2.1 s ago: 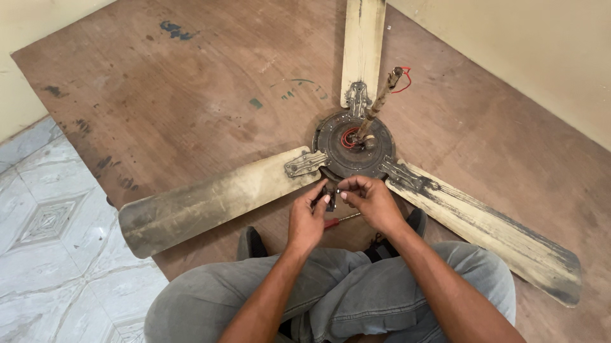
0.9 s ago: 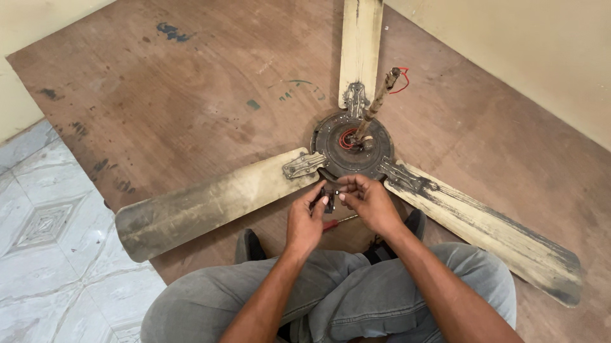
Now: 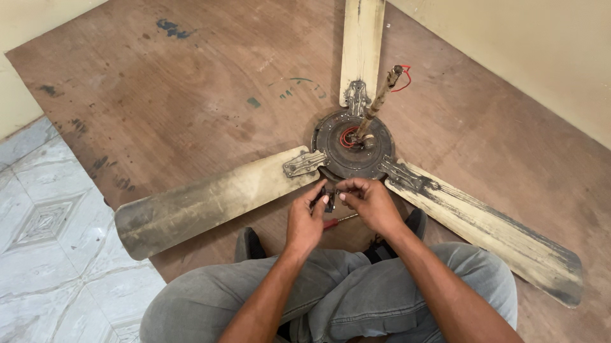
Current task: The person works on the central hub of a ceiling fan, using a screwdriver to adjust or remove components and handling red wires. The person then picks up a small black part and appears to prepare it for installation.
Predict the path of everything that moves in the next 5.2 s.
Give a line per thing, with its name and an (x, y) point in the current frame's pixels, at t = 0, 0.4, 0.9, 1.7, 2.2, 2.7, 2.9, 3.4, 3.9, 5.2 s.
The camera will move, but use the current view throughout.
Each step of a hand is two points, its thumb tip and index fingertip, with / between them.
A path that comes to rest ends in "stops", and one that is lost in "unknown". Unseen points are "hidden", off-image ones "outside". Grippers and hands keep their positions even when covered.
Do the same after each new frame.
small black shackle clamp with bolt: (328, 197) (329, 197) (329, 194) (327, 195) (325, 195) (326, 195) (325, 195) (326, 196) (323, 199) (324, 181)
left hand: (327, 198)/(326, 179) (328, 198)/(326, 180) (325, 198)/(325, 180) (324, 196)/(324, 180) (324, 196)/(322, 179) (323, 196)/(322, 180) (323, 196)/(322, 180) (323, 197)/(322, 182) (319, 199)/(319, 185) (314, 173)/(320, 161)
right hand: (341, 196)/(337, 187) (341, 197)/(337, 188) (340, 196)/(337, 184) (337, 199)/(334, 186) (337, 200)/(334, 186) (336, 201)/(334, 186) (336, 201)/(334, 187) (336, 202)/(333, 187) (337, 201)/(335, 187) (338, 179)/(331, 173)

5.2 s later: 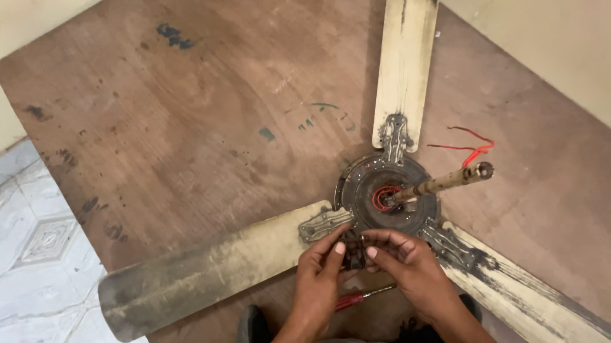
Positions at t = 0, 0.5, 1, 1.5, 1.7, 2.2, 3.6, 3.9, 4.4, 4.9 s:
left hand: (340, 246)/(348, 226) (346, 248)/(347, 239) (342, 245)/(351, 238) (342, 245)/(349, 245) (341, 244)/(347, 241) (333, 239)/(346, 244) stops

